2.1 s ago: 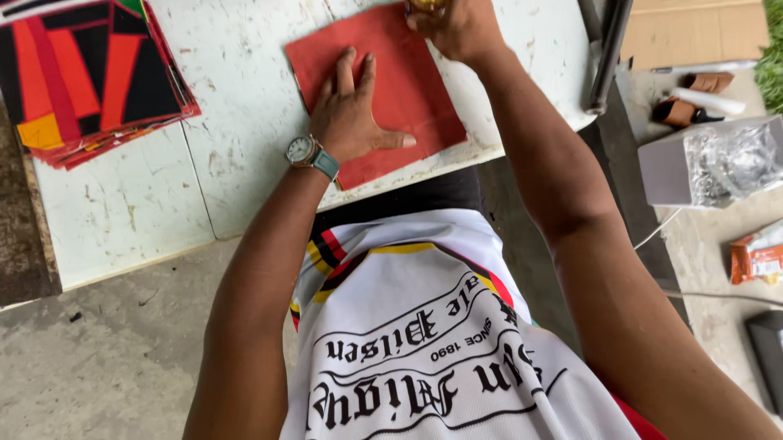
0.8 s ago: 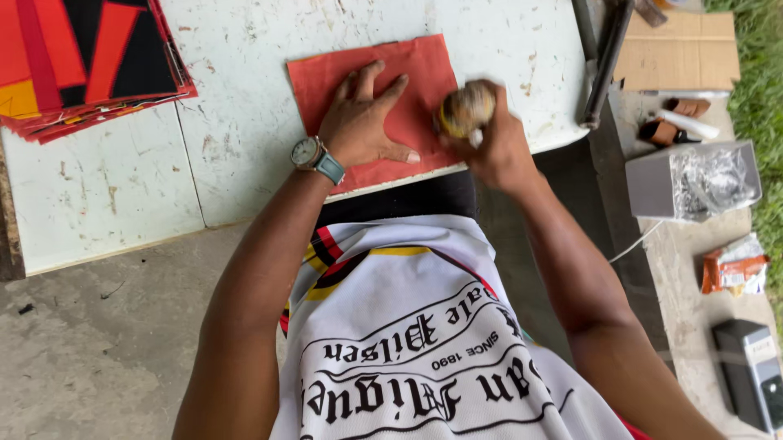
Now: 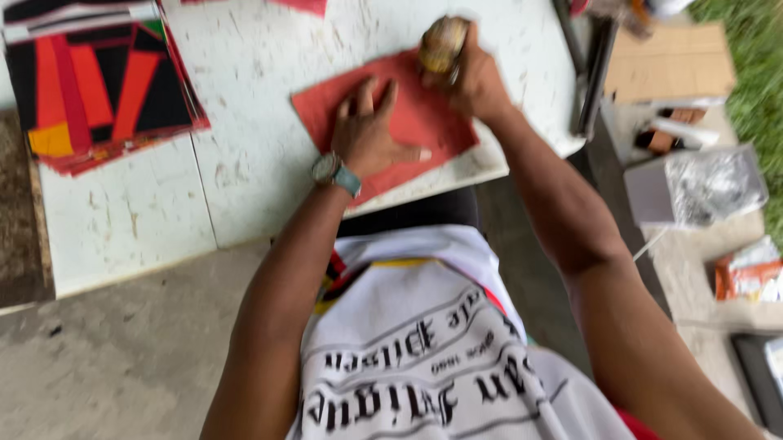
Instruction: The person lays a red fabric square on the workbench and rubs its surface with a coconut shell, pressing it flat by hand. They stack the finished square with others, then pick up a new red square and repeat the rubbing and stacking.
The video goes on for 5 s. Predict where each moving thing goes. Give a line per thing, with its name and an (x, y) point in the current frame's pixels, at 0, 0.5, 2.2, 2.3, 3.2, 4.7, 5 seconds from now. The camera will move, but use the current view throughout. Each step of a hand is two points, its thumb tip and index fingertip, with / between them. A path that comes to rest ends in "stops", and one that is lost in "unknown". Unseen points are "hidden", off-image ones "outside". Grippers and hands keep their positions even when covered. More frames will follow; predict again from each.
crusty bottle with yellow label: (443, 48) (476, 73) hidden hidden (483, 142) (420, 24) (432, 61)
right hand: (432, 68)/(443, 30) (448, 107)/(481, 54) unknown

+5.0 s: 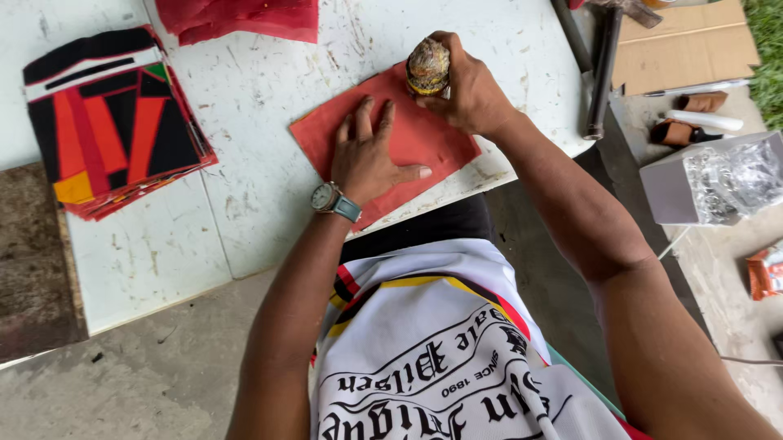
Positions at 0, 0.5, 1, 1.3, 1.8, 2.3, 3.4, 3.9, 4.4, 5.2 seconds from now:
red-backed patchwork square: (385, 143) (357, 156) (373, 147) (380, 145) (381, 145) (384, 127) stops
crusty bottle with yellow label: (428, 68) (498, 151) (462, 169) (392, 16) (403, 42) (438, 72) (469, 102) hidden hidden (432, 72)
left hand: (429, 174)/(389, 101) (387, 141)/(352, 98) (410, 179)/(366, 103) (412, 172)/(373, 104) (416, 190)/(372, 100) (420, 177)/(369, 91) (423, 180)/(378, 94) stops
right hand: (425, 90)/(442, 31) (474, 186)/(502, 128) (445, 190)/(474, 127) (371, 56)/outside (384, 79)/(403, 8) (422, 114)/(442, 57) (441, 123)/(469, 64) unknown

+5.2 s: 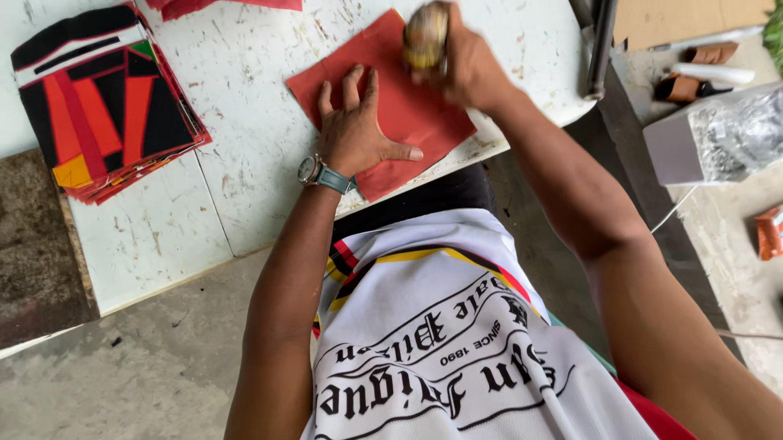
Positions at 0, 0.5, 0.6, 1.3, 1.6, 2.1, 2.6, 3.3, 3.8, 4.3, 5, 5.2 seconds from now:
crusty bottle with yellow label: (426, 39) (446, 61) (458, 51) (498, 85) (479, 124) (509, 128) (397, 5) (414, 6) outside (443, 12) (478, 39) (487, 99)
left hand: (421, 160)/(368, 69) (423, 153)/(369, 63) (423, 153)/(369, 63) (422, 158)/(370, 66) (424, 157)/(372, 69) (412, 169)/(375, 69) (387, 177)/(376, 74) (405, 144)/(378, 105) (402, 144)/(366, 94) (400, 140)/(363, 91) (404, 139)/(365, 89) (403, 159)/(372, 90)
right hand: (417, 69)/(432, 18) (439, 85)/(460, 22) (439, 85)/(467, 19) (475, 116)/(512, 57) (465, 148)/(497, 88) (479, 156)/(522, 96) (387, 29)/outside (392, 37)/outside (390, 28)/outside (430, 36)/outside (447, 75)/(481, 15) (465, 124)/(501, 65)

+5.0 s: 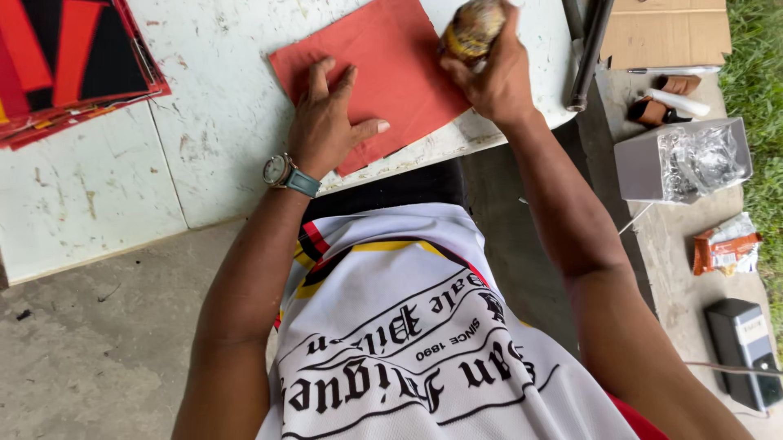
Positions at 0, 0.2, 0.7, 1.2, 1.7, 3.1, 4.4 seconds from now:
red-backed patchwork square: (372, 81) (369, 83) (373, 86) (370, 87) (371, 85) (373, 124) (368, 110)
crusty bottle with yellow label: (472, 33) (473, 96) (448, 5) outside (443, 13) (320, 27) (474, 37)
left hand: (384, 124)/(349, 64) (381, 145)/(356, 67) (371, 142)/(356, 68) (367, 143)/(352, 71) (368, 143)/(354, 72) (387, 153)/(368, 103) (383, 147)/(360, 98)
right hand: (437, 65)/(478, 8) (448, 118)/(492, 63) (425, 36)/outside outside (417, 35)/outside (326, 51)/outside (442, 80)/(462, 31)

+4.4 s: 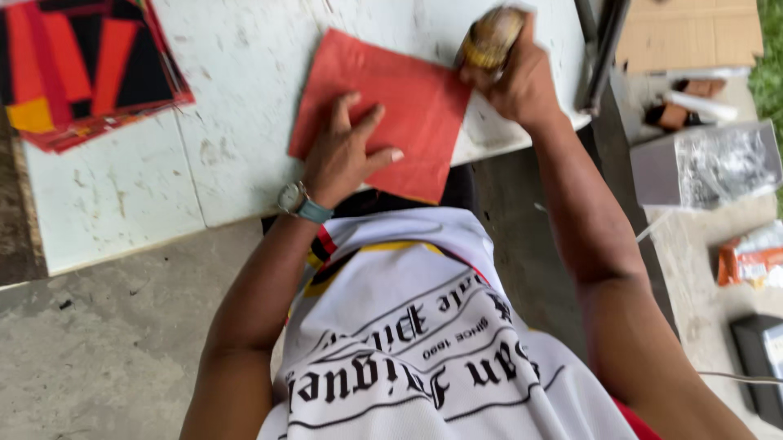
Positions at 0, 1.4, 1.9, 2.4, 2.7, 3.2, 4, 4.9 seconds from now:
red-backed patchwork square: (382, 117) (336, 12) (355, 134) outside outside (27, 5) stops
crusty bottle with yellow label: (491, 44) outside outside stops
left hand: (398, 153)/(377, 106) (281, 29)/outside (329, 112)/(329, 68) (189, 85)/(161, 42) (40, 49)/outside (12, 49)/outside (289, 9)/outside outside
right hand: (457, 87)/(477, 38) (491, 7)/outside (408, 112)/(398, 30) (317, 32)/outside (393, 108)/(396, 69) (423, 116)/(421, 85) (420, 104)/(420, 83) outside

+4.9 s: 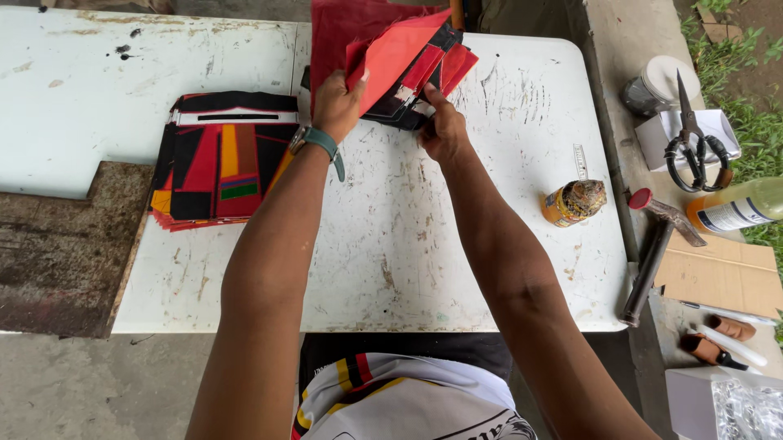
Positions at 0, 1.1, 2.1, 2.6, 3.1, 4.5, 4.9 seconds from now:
crusty bottle with yellow label: (574, 203) (574, 203) (574, 203) (574, 203) (574, 203) (629, 219) (626, 211)
stack of red fabric squares: (373, 51) (310, 65) (293, 83) (324, 51) (316, 93) (363, 106) (363, 91)
loose stack of patchwork squares: (416, 83) (456, 99) (499, 116) (486, 134) (526, 142) (526, 142) (558, 124)
left hand: (376, 53)/(359, 63) outside/(243, 2) (232, 29)/(225, 61) (337, 76)/(342, 67) (401, 193)/(453, 133) (421, 128)/(395, 93) (475, 151)/(489, 123)
right hand: (424, 75)/(418, 93) (498, 100)/(511, 70) (402, 117)/(417, 85) (414, 196)/(391, 162) (562, 208)/(640, 159) (599, 231)/(681, 201) (591, 224)/(681, 191)

